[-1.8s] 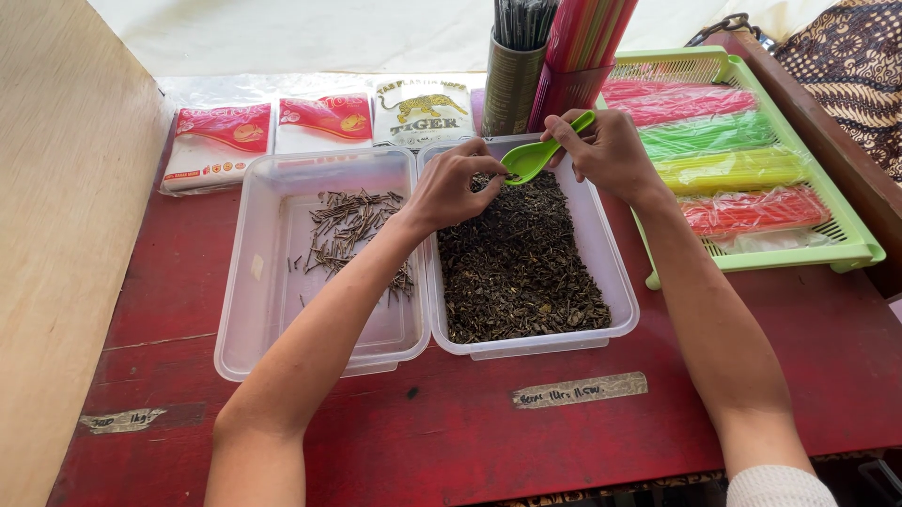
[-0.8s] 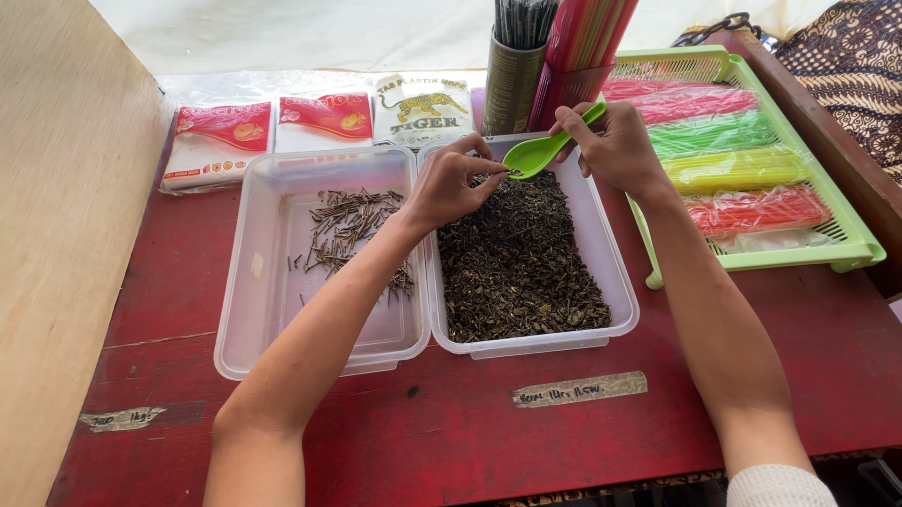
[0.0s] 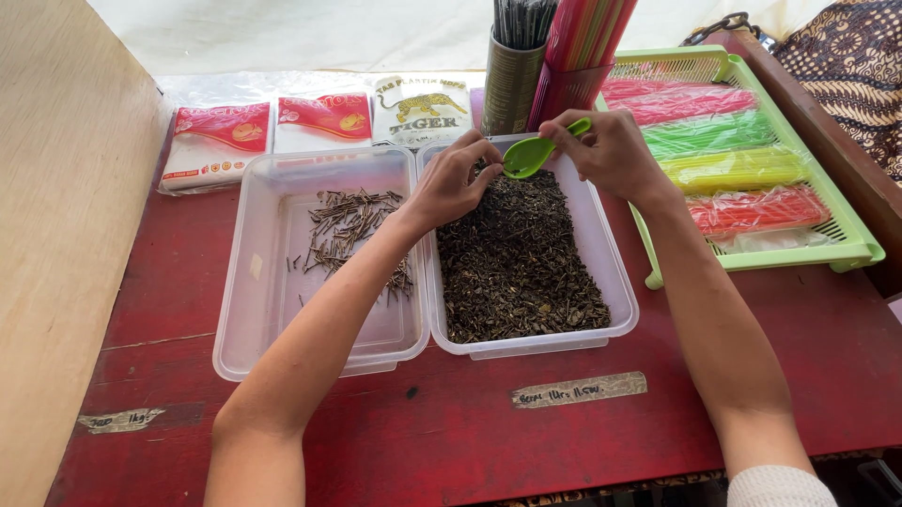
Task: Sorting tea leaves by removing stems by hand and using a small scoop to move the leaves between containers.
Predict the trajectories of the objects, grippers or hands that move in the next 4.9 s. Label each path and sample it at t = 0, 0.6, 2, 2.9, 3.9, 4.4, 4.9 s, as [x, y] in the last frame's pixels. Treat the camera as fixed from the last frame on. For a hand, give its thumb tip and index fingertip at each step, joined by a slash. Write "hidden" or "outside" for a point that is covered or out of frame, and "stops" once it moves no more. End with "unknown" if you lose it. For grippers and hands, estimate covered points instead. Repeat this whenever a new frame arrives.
small green plastic scoop: [536, 152] [535, 153] [518, 167] [519, 160] [518, 159] [521, 156] [563, 182]
left hand: [498, 168]/[503, 166] [485, 146]/[490, 152] [444, 152]/[445, 151] [427, 184]/[435, 175] [460, 196]/[466, 194] [461, 195]/[461, 189] [452, 181]/[456, 178]
right hand: [545, 126]/[545, 143] [541, 115]/[550, 144] [530, 127]/[524, 157] [526, 128]/[521, 149] [524, 130]/[527, 151] [521, 129]/[535, 151] [544, 171]/[570, 181]

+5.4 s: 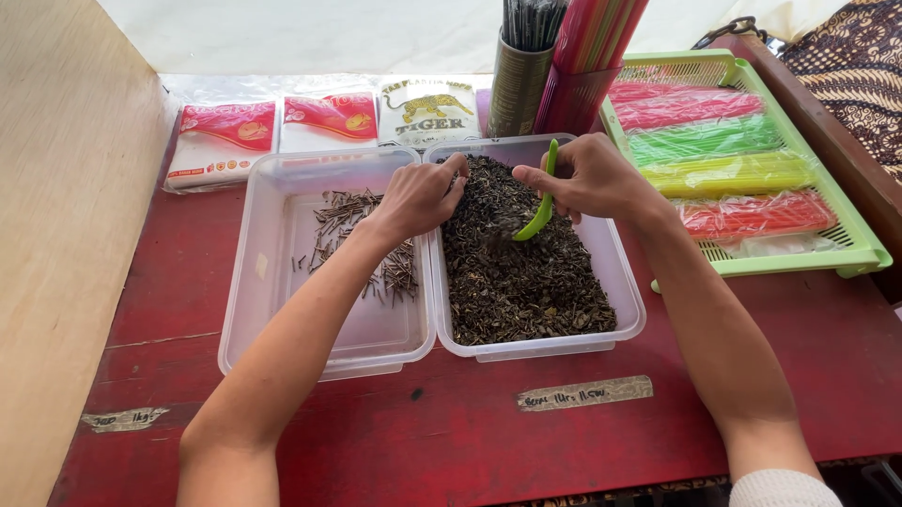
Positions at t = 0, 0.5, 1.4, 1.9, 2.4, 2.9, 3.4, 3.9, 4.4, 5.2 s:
small green plastic scoop: [543, 210] [525, 312] [488, 292] [497, 243] [530, 189] [548, 161] [549, 161] [542, 148] [543, 186] [531, 200]
left hand: [459, 183]/[463, 178] [460, 185]/[463, 178] [459, 184]/[463, 179] [457, 182]/[461, 176] [458, 183]/[462, 177] [459, 184]/[464, 176] [460, 185]/[463, 176] [459, 187]/[461, 179] [457, 181]/[457, 179] [491, 187]/[498, 185]
right hand: [518, 177]/[540, 201] [527, 309]/[533, 311] [492, 294]/[503, 299] [503, 238]/[497, 246] [542, 180]/[540, 192] [557, 171]/[561, 165] [575, 161]/[574, 148] [557, 150]/[553, 142] [556, 192]/[558, 181] [544, 202]/[544, 205]

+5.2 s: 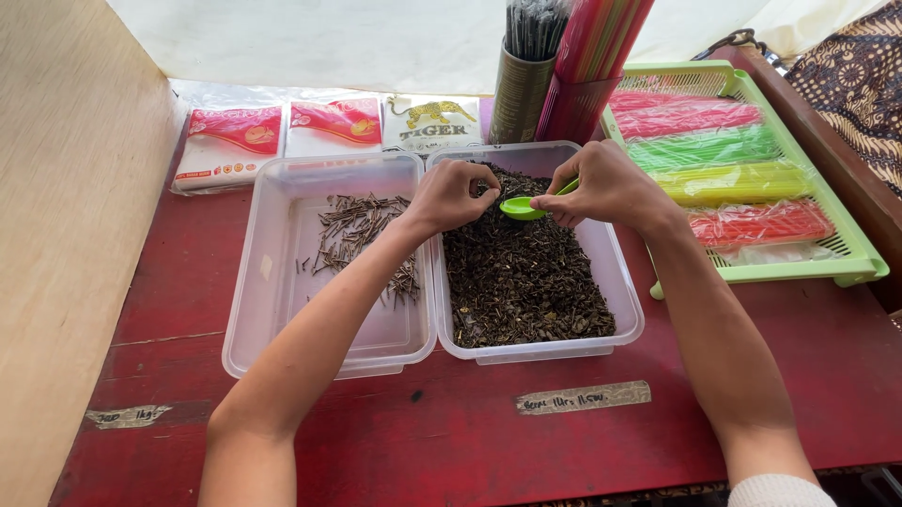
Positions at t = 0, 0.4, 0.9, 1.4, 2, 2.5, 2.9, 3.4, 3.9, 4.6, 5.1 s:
small green plastic scoop: [533, 204] [535, 198] [541, 192] [541, 187] [535, 182] [539, 175] [535, 175] [534, 175] [534, 177] [520, 162] [524, 169]
left hand: [494, 191]/[500, 189] [494, 195]/[500, 193] [492, 192]/[498, 188] [493, 190]/[498, 185] [495, 190]/[510, 181] [496, 194]/[507, 187] [496, 192]/[511, 181] [497, 200]/[516, 193] [504, 202]/[513, 194] [492, 167]/[492, 155] [387, 216]/[394, 207]
right hand: [546, 206]/[546, 209] [546, 199]/[550, 205] [556, 194]/[555, 198] [556, 189]/[552, 185] [549, 186]/[547, 175] [550, 182]/[548, 170] [547, 181]/[547, 169] [547, 181]/[545, 169] [545, 181]/[544, 170] [528, 156]/[539, 150] [538, 141]/[536, 151]

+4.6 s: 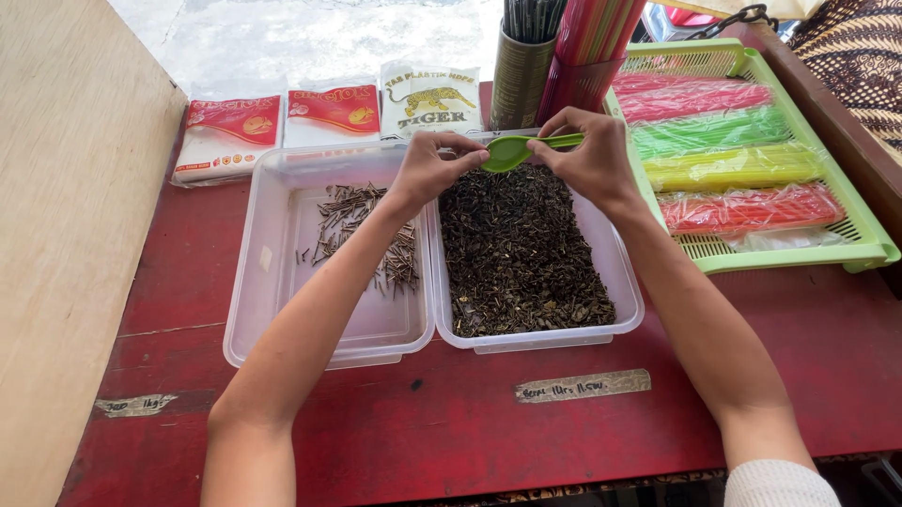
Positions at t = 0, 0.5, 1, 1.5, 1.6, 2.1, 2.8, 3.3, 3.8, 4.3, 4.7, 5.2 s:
small green plastic scoop: [519, 149] [523, 157] [529, 158] [534, 165] [535, 165] [513, 144] [526, 165] [507, 181] [507, 185] [528, 151] [533, 162] [539, 165]
left hand: [491, 155]/[490, 143] [385, 206]/[392, 197] [410, 195]/[415, 192] [499, 148]/[503, 151] [492, 146]/[494, 145] [475, 130]/[479, 124] [476, 130]/[474, 133] [475, 131]/[474, 135] stops
right hand: [527, 143]/[538, 137] [537, 128]/[535, 138] [544, 116]/[539, 139] [535, 130]/[551, 149] [535, 131]/[551, 150] [526, 133]/[526, 134] [529, 149]/[548, 155] [493, 195]/[498, 201] [499, 183]/[498, 186] [523, 154]/[518, 151] [552, 155]/[542, 149] [561, 163]/[552, 157]

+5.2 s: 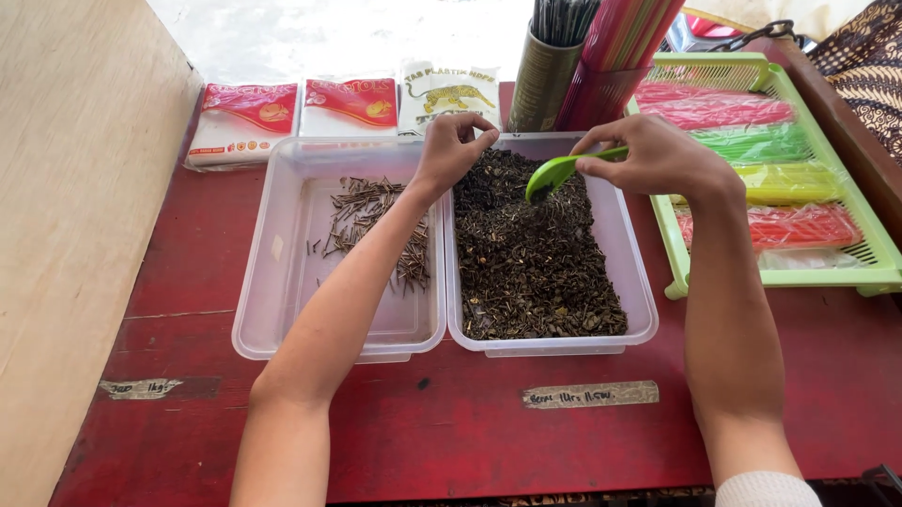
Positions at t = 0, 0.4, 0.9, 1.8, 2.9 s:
small green plastic scoop: [562, 169] [584, 165] [562, 169] [555, 177] [518, 165]
left hand: [499, 136]/[502, 133] [497, 140]/[500, 137] [495, 145]/[497, 145] [493, 155]/[495, 152] [495, 149]/[500, 146]
right hand: [586, 169]/[576, 162] [600, 158]/[600, 158] [578, 165]/[564, 168] [530, 185]/[522, 183] [543, 162]/[536, 173]

